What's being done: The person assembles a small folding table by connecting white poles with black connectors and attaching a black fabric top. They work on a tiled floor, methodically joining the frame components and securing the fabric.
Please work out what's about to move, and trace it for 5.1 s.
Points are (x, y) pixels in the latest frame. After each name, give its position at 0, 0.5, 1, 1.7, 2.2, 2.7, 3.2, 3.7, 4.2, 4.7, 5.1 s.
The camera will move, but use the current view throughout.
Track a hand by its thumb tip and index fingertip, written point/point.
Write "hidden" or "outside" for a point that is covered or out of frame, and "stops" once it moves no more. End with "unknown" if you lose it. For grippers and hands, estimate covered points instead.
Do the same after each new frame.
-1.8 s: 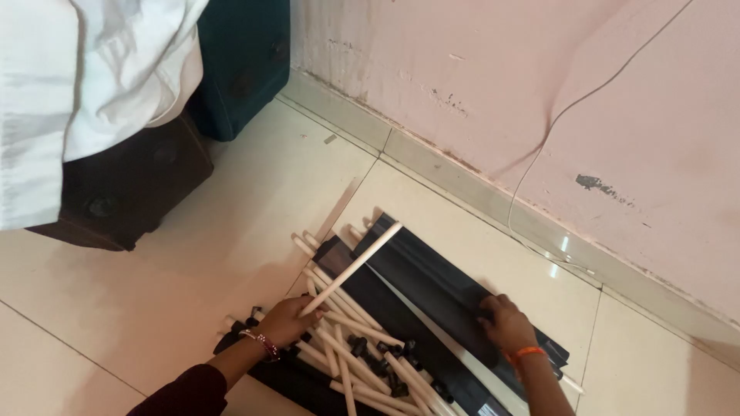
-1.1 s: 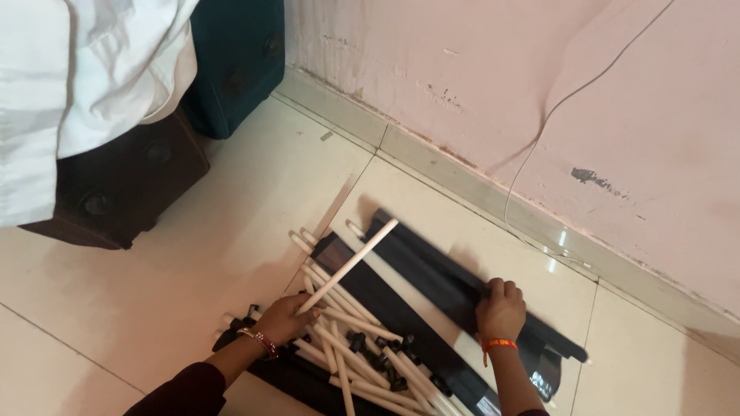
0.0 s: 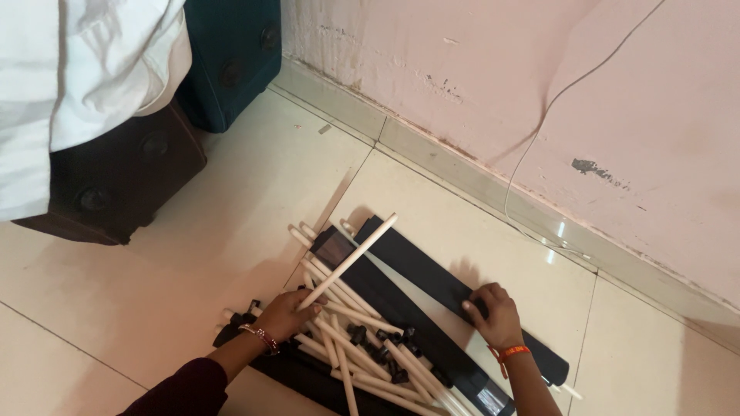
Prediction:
black fabric shelf roll: (460, 300) (441, 315) (431, 312) (322, 370) (318, 367) (323, 377) (334, 380) (345, 399) stops
white pole: (348, 261) (350, 260) (316, 221) (199, 164) (217, 169) (237, 176) (283, 191) (419, 314) (428, 332) (453, 315) (418, 333)
black plastic connector: hidden hidden (290, 305) (241, 264) (246, 269) (253, 274) (271, 305) (297, 317) (327, 332) (361, 350) (352, 372)
left hand: (320, 307)/(323, 305) (322, 304)/(324, 301) (305, 277)/(314, 275) (231, 226)/(247, 228) (239, 232)/(254, 236) (251, 238)/(262, 241) (279, 254)/(288, 251) (358, 354)/(351, 337) (351, 352)/(338, 352) (372, 366)/(364, 340) (362, 384)/(335, 364)
right hand: (463, 303)/(471, 296) (443, 322)/(453, 298) (434, 311)/(427, 283) (351, 415)/(341, 375) (381, 410)/(371, 370) (353, 391)/(346, 371) outside/(339, 367) (427, 299)/(400, 305) (432, 311)/(407, 338) (461, 301)/(434, 327) (426, 316)/(408, 336)

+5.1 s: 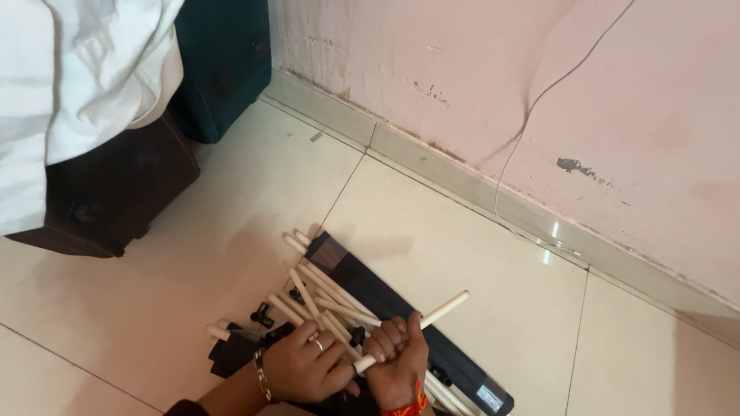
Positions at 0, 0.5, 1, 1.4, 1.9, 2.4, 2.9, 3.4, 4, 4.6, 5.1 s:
dark fabric shelf roll with taped ends: (399, 310) (399, 310) (399, 310) (399, 310) (399, 310) (399, 310) (399, 310) (399, 310) (435, 310) (415, 308) (417, 307)
white pole: (413, 329) (420, 323) (430, 315) (427, 318) (451, 298) (428, 314) (395, 260) hidden hidden hidden hidden
black plastic connector: (349, 372) (349, 370) (350, 359) (351, 357) (348, 353) (353, 348) (330, 320) hidden hidden hidden hidden
left hand: (359, 382)/(331, 364) (346, 358)/(335, 357) (343, 346)/(334, 339) (348, 349)/(335, 346) (365, 345)/(358, 363) (361, 357)/(345, 339) (332, 304)/(330, 317) (340, 296)/(337, 298) (374, 365)/(382, 320) (383, 410)/(412, 358) (408, 386)/(422, 354)
right hand: (421, 313)/(403, 333) (431, 304)/(412, 333) (440, 302)/(417, 322) (442, 302)/(416, 320) (458, 292)/(430, 319) (438, 300)/(417, 324) (390, 290)/(392, 304) (419, 342)/(418, 312) (478, 403)/(479, 359) (489, 394)/(475, 357) (478, 394)/(480, 355)

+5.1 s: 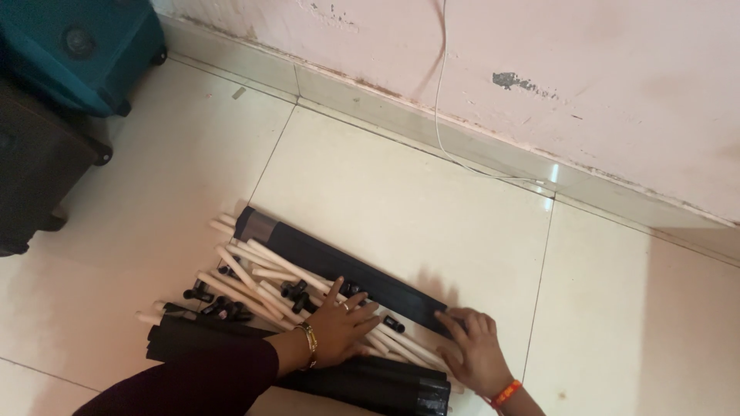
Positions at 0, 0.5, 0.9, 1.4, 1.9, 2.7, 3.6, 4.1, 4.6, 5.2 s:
white pole: hidden hidden (393, 339) (399, 341) (403, 340) (438, 322) (314, 300) (288, 303) (254, 308) (254, 308)
black plastic connector: (393, 324) (393, 324) (393, 324) (403, 324) (413, 325) (363, 265) (245, 278) (245, 280) (229, 261) (239, 271)
white pole: hidden hidden hidden hidden hidden hidden (240, 297) (240, 297) (241, 307) (218, 299)
left hand: (367, 351)/(381, 317) (370, 339)/(387, 316) (390, 338)/(404, 316) (398, 345)/(412, 327) (397, 337)/(412, 322) (368, 276)/(368, 264) (283, 277)/(271, 273) (273, 285)/(271, 277) (255, 267)/(250, 258) (267, 271)/(272, 259)
right hand: (440, 350)/(438, 310) (429, 364)/(430, 345) (429, 363)/(428, 344) (425, 364)/(425, 343) (424, 365)/(426, 343) (449, 319)/(428, 318) (413, 315)/(378, 290) (396, 316)/(373, 305) (366, 320)/(370, 313) (356, 316)/(357, 307)

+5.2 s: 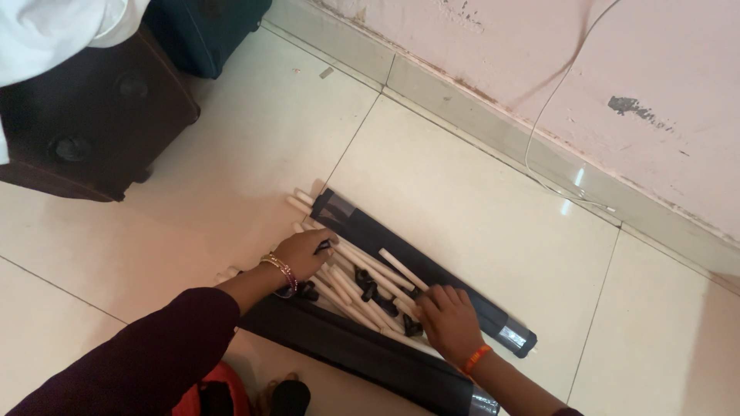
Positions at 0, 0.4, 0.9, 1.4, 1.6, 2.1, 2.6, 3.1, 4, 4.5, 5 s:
black plastic connector: (323, 246) (324, 239) (325, 232) (323, 223) (319, 222) (335, 238) (339, 224) (358, 243) (444, 232) stops
white pole: (376, 274) (372, 276) (374, 272) (373, 270) (373, 270) (372, 279) (365, 273) (368, 297) (474, 271) stops
left hand: (333, 251)/(337, 240) (328, 244)/(333, 238) (327, 232)/(330, 231) (322, 229)/(329, 220) (316, 232)/(327, 214) (326, 246)/(345, 219) (339, 224)/(361, 202) (361, 242)/(390, 233) (291, 246)/(311, 234) (299, 232)/(288, 219) (312, 255)/(300, 227)
right hand: (416, 311)/(417, 302) (379, 274)/(378, 264) (379, 278)/(382, 269) (379, 278)/(382, 269) (377, 277)/(381, 269) (381, 286)/(376, 285) (374, 286)/(365, 281) (385, 304)/(366, 320) (471, 270)/(480, 266) (375, 282)/(373, 263) (354, 286)/(354, 274)

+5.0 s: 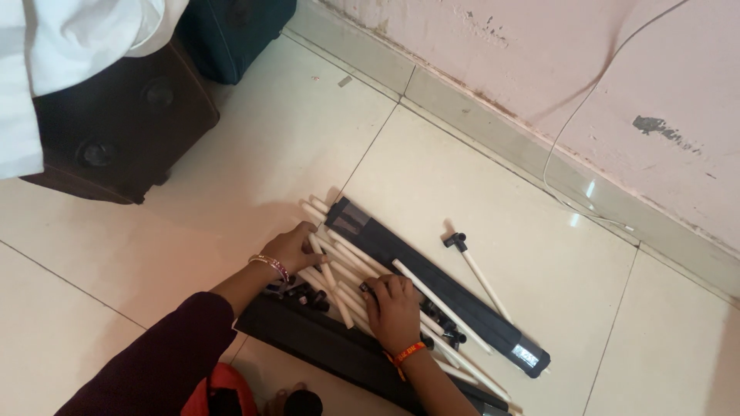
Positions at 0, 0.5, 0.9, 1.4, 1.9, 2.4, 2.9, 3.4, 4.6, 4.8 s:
white pole: (331, 281) (329, 281) (330, 279) (347, 265) (348, 272) (361, 273) (358, 269) (359, 269) (348, 282) (367, 283)
black plastic connector: hidden (310, 244) (309, 237) (317, 230) (315, 210) (336, 217) (327, 241) (327, 256) (316, 217) (335, 220)
left hand: (326, 260)/(314, 231) (299, 243)/(307, 236) (303, 238)/(308, 232) (320, 221)/(326, 211) (308, 208)/(319, 197) (321, 217)/(329, 212) (315, 226)/(326, 224) (339, 267)/(339, 246) (331, 223)/(338, 225) (345, 232)/(355, 239)
right hand: (367, 294)/(368, 281) (369, 295)/(368, 283) (367, 299)/(372, 274) (354, 293)/(356, 273) (356, 293)/(357, 278) (361, 289)/(363, 275) (360, 290)/(362, 276) (360, 289)/(363, 274) (356, 304)/(355, 297) (382, 303)/(365, 309)

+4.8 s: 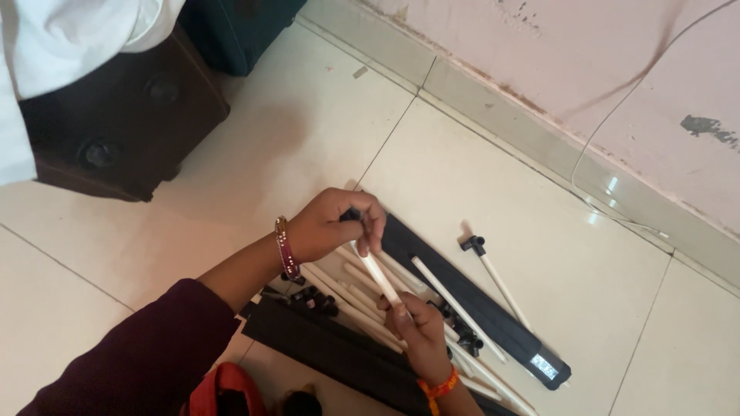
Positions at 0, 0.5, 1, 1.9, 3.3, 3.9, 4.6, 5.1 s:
white pole: (383, 284) (374, 271) (378, 279) (548, 273) (554, 283) stops
black plastic connector: (350, 217) (335, 209) (352, 209) (530, 228) (543, 229) stops
black plastic connector: hidden hidden hidden (387, 296) (384, 288) (399, 280) (440, 266) (383, 274)
left hand: (361, 230)/(371, 238) (362, 196)/(358, 206) (375, 211)/(379, 216) (341, 332)/(365, 280) (342, 276)/(346, 262) (342, 270)/(352, 268) (319, 267)/(341, 257) (346, 278)/(358, 247)
right hand: (397, 303)/(380, 308) (380, 293)/(388, 275) (396, 296)/(375, 305) (542, 283)/(550, 275) (385, 301)/(387, 282) (404, 286)/(405, 280) (450, 269)/(432, 271) (386, 283)/(387, 277)

